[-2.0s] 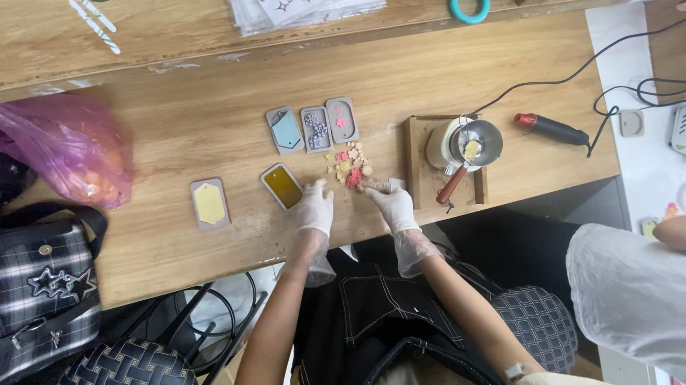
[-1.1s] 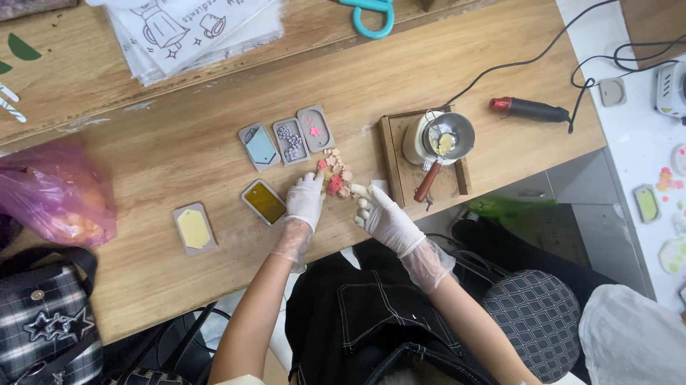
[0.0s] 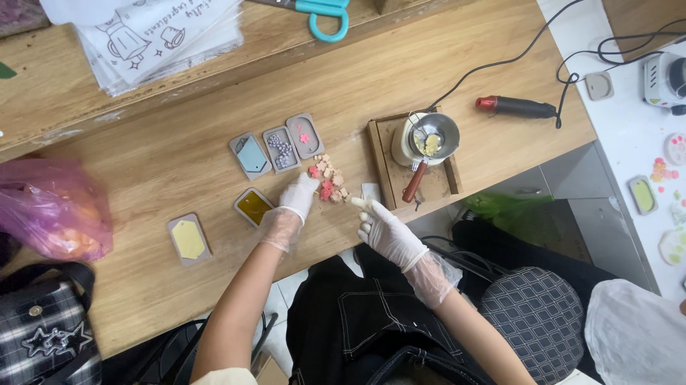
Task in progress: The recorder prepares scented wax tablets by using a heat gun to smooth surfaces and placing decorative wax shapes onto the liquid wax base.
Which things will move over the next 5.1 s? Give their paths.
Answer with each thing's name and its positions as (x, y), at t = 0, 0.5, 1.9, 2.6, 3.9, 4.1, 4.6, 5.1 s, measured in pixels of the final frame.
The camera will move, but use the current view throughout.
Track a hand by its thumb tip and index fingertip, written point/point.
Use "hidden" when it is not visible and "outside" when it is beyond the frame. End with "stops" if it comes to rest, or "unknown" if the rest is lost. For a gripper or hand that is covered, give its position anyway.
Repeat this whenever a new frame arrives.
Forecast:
grey mold with amber liquid wax: (253, 206) (253, 206) (253, 206) (253, 206) (253, 206) (253, 206) (253, 206) (265, 213)
yellow wax pieces: hidden (312, 188) (443, 149) stops
left hand: (316, 179)/(309, 180) (310, 189)/(309, 185) (362, 111)/(364, 101) (317, 179)/(313, 170) (312, 212)/(311, 207) (267, 259)/(265, 255) (234, 295)/(232, 289) (198, 284)/(193, 280)
right hand: (374, 203)/(353, 201) (373, 209)/(352, 208) (383, 214)/(365, 212) (382, 222)/(367, 220) (372, 212)/(358, 211) (344, 214)/(331, 216) (300, 187)/(300, 182) (296, 190)/(290, 185)

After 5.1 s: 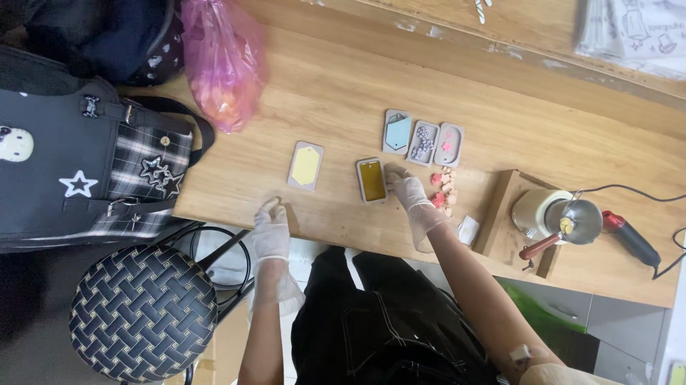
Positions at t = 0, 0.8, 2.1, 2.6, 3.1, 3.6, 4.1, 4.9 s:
grey mold with amber liquid wax: (371, 180) (362, 176) (340, 168) (327, 166) stops
grey rectangular silicone mold: (423, 143) (423, 143) (423, 143) (423, 143) (423, 143) (431, 123) (433, 123) (423, 210)
grey mold with blue wax tablet: (397, 132) (397, 132) (397, 132) (397, 132) (397, 132) (397, 132) (405, 115) (395, 123)
left hand: (280, 207)/(275, 201) (337, 221)/(342, 218) (314, 239)/(317, 234) (374, 200)/(377, 199) (397, 146)/(406, 146) (403, 135)/(402, 139) (401, 130)/(403, 136) (383, 223)/(383, 219)
right hand: (389, 174)/(385, 167) (381, 176)/(377, 170) (363, 179)/(361, 167) (425, 209)/(420, 199) (474, 251)/(461, 242) (461, 249)/(450, 241) (455, 249)/(443, 242) (407, 202)/(424, 194)

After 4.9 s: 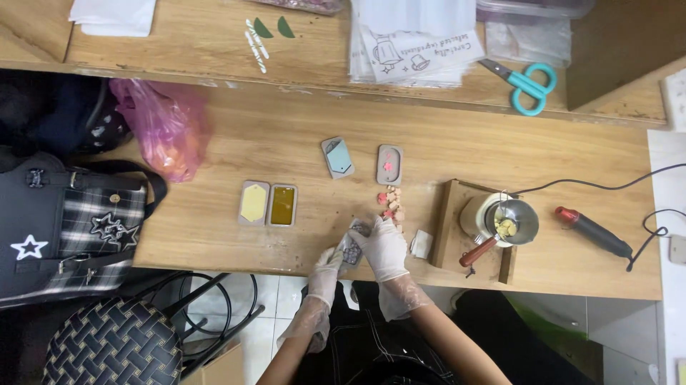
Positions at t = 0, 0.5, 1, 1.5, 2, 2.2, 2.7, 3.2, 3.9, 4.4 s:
grey rectangular silicone mold: (354, 243) (341, 248) (317, 253) (326, 242) (348, 236) (343, 239) (327, 244) (332, 237) (344, 246) (321, 235)
purple wax flower: (359, 228) (346, 233) (352, 207) stops
purple wax flower: hidden hidden (322, 253) (331, 238) (357, 236) (371, 222) (364, 219) (365, 211) stops
purple wax flower: (349, 255) (342, 261) (321, 264) (328, 253) (346, 249) (339, 251) (327, 254) (334, 247) (363, 243) (358, 221)
left hand: (342, 253)/(343, 248) (336, 261)/(337, 255) (311, 269)/(311, 266) (317, 257)/(319, 253) (337, 245)/(338, 240) (330, 247)/(332, 244) (317, 256)/(316, 252) (324, 250)/(324, 247) (337, 259)/(338, 256) (315, 253)/(312, 248)
right hand: (351, 233)/(368, 223) (341, 241)/(350, 226) (347, 209)/(357, 201) (337, 246)/(337, 236) (353, 244)/(353, 229) (362, 229)/(368, 222) (361, 222)/(372, 222) (344, 248)/(347, 229) (355, 249)/(361, 239) (351, 228)/(356, 221)

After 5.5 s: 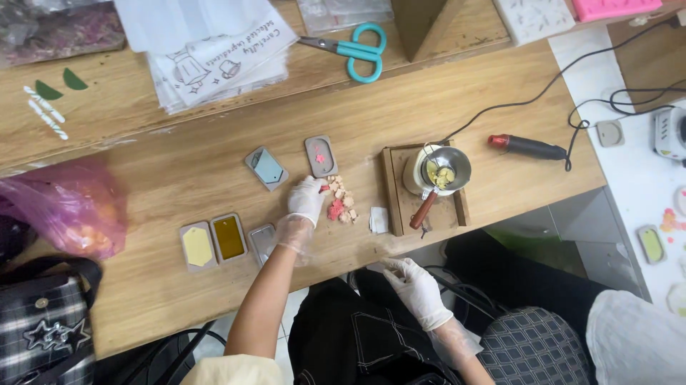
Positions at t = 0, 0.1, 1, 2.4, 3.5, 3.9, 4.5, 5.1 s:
pink wax flower: (324, 188) (315, 188) hidden (296, 172) stops
pink wax flower: hidden hidden hidden (330, 202) (289, 184) stops
left hand: (328, 193)/(323, 187) (321, 191)/(316, 188) (327, 208)/(324, 203) (334, 211)/(324, 202) (294, 183)/(283, 183) (283, 174)/(279, 176) (335, 210)/(328, 197) (340, 205)/(329, 195)
right hand: (385, 275)/(383, 262) (384, 272)/(381, 259) (377, 259)/(376, 249) stops

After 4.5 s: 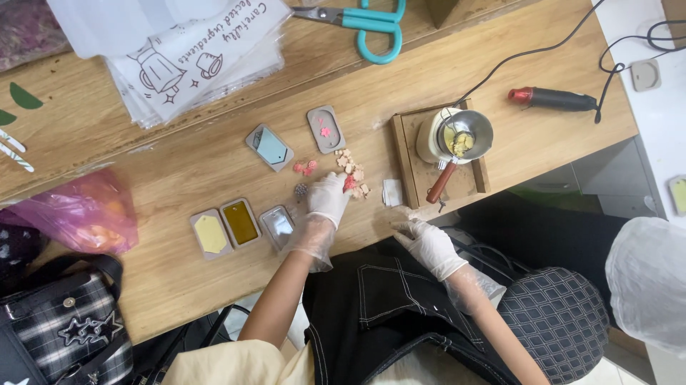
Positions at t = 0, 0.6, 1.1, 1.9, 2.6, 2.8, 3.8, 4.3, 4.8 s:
pink wax flower: (348, 182) (348, 180) (322, 172) stops
left hand: (350, 192)/(342, 179) (354, 186)/(342, 176) (331, 179)/(318, 169) (351, 203)/(347, 198) (354, 208)/(345, 197) (346, 191)/(334, 183) (345, 166)/(349, 159) (342, 177)/(341, 169) (336, 186)/(332, 173)

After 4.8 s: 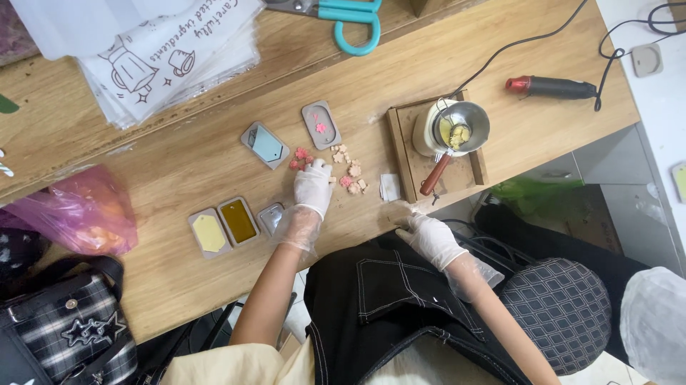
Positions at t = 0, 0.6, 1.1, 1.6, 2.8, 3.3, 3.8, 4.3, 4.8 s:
left hand: (334, 183)/(329, 171) (330, 173)/(323, 163) (327, 164)/(326, 162) (362, 173)/(359, 168) (362, 196)/(356, 187) (354, 190)/(343, 187) (361, 193)/(367, 189) (366, 184)/(362, 182) (373, 199)/(368, 193)
right hand: (398, 234)/(399, 226) (397, 237)/(398, 228) (396, 238)/(396, 230) (396, 240)/(396, 230) (396, 245)/(396, 234) (397, 246)/(396, 235) (398, 252)/(398, 240) stops

